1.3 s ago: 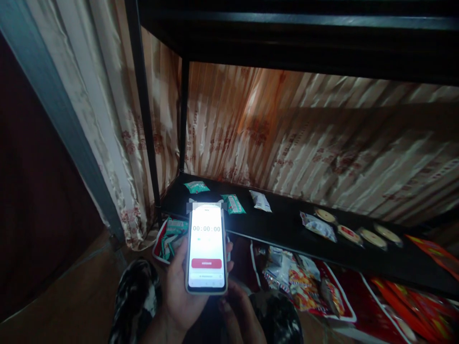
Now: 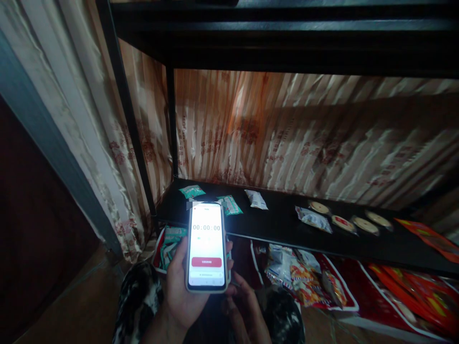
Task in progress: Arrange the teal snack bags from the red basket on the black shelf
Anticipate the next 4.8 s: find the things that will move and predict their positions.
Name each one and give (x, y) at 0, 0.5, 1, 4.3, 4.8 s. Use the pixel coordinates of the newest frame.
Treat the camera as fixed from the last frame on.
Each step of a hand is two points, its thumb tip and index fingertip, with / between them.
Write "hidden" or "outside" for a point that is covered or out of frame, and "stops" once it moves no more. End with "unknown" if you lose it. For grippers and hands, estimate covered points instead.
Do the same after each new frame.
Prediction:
smartphone in a light case: (207, 247) (198, 250) (190, 255) (199, 218) (199, 201)
left hand: (188, 238)/(209, 225) (179, 243)/(201, 228) (173, 251)/(194, 234) (181, 208)/(208, 196) (178, 184)/(207, 173)
right hand: (231, 297)/(232, 276) (223, 303)/(224, 279) (219, 312)/(219, 287) unknown

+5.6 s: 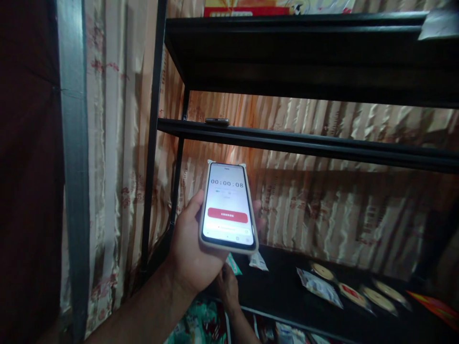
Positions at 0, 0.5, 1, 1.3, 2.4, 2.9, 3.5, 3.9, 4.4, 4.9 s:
smartphone in a light case: (228, 204) (277, 144) (266, 131) (263, 130) (275, 128) (300, 133) (309, 137) (309, 137) hidden hidden
left hand: (206, 192)/(233, 185) (260, 130)/(290, 119) (254, 124)/(263, 118) (250, 120)/(261, 119) (262, 109)/(270, 113) unknown
right hand: (216, 266)/(216, 265) (289, 195)/(291, 197) (280, 131)/(278, 139) (275, 127)/(275, 136) unknown

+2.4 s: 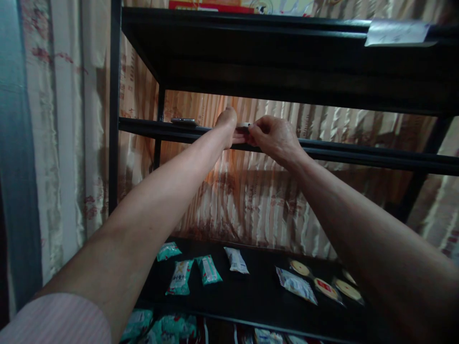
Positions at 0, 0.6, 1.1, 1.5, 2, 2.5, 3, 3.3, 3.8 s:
smartphone in a light case: (244, 126) (266, 131) (274, 135) (274, 135) hidden hidden hidden hidden hidden

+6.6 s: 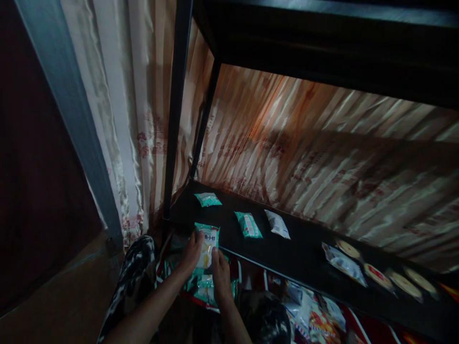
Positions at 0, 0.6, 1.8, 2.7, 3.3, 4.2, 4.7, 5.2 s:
teal snack bag: (207, 247) (208, 237) (209, 230) (208, 221) (205, 222) (208, 222) (213, 228) (209, 228)
left hand: (203, 231)/(202, 233) (200, 224)/(202, 227) (201, 223)/(200, 222) (210, 219)/(209, 218) (206, 216)/(206, 216) unknown
right hand: (215, 248)/(207, 249) (216, 237)/(208, 244) (218, 229)/(211, 234) (210, 231)/(213, 224) (215, 228)/(214, 224) (218, 224)/(214, 225) (223, 220)/(216, 228) (222, 221)/(221, 221)

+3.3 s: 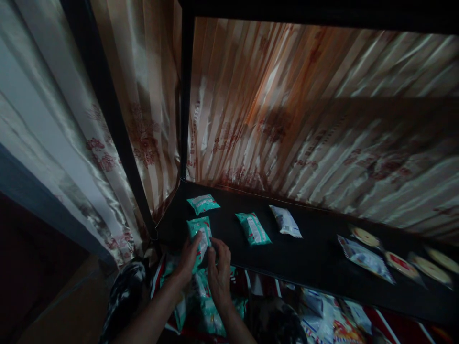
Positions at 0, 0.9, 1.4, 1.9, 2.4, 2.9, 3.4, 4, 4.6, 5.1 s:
teal snack bag: (200, 241) (203, 241) (210, 250) (206, 245) (196, 226) (185, 203) (192, 202) (196, 198) (194, 190) (196, 186)
right hand: (212, 249)/(211, 240) (216, 243)/(212, 241) (221, 239)/(215, 246) (220, 237)/(220, 232) (203, 225)/(209, 215) (191, 200)/(195, 193) (199, 199)/(203, 195) (204, 197)/(203, 199) (191, 197)/(196, 193) (197, 193)/(201, 191)

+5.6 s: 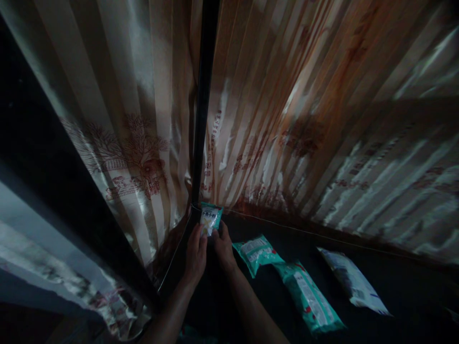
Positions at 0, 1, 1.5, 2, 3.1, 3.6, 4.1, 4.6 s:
teal snack bag: (257, 254) (257, 254) (257, 254) (257, 254) (252, 256) (247, 268) (242, 288) (240, 312)
left hand: (204, 236)/(203, 225) (202, 232)/(201, 224) (201, 232)/(200, 223) (203, 234)/(201, 223) (225, 261)/(229, 250) (234, 291)/(235, 270) (222, 306)/(224, 286) (218, 306)/(217, 289)
right hand: (215, 229)/(218, 220) (208, 221)/(209, 216) (207, 221)/(211, 213) (207, 222)/(213, 213) (252, 239)/(254, 229) (246, 263)/(253, 255) (255, 310)/(253, 298) outside/(255, 335)

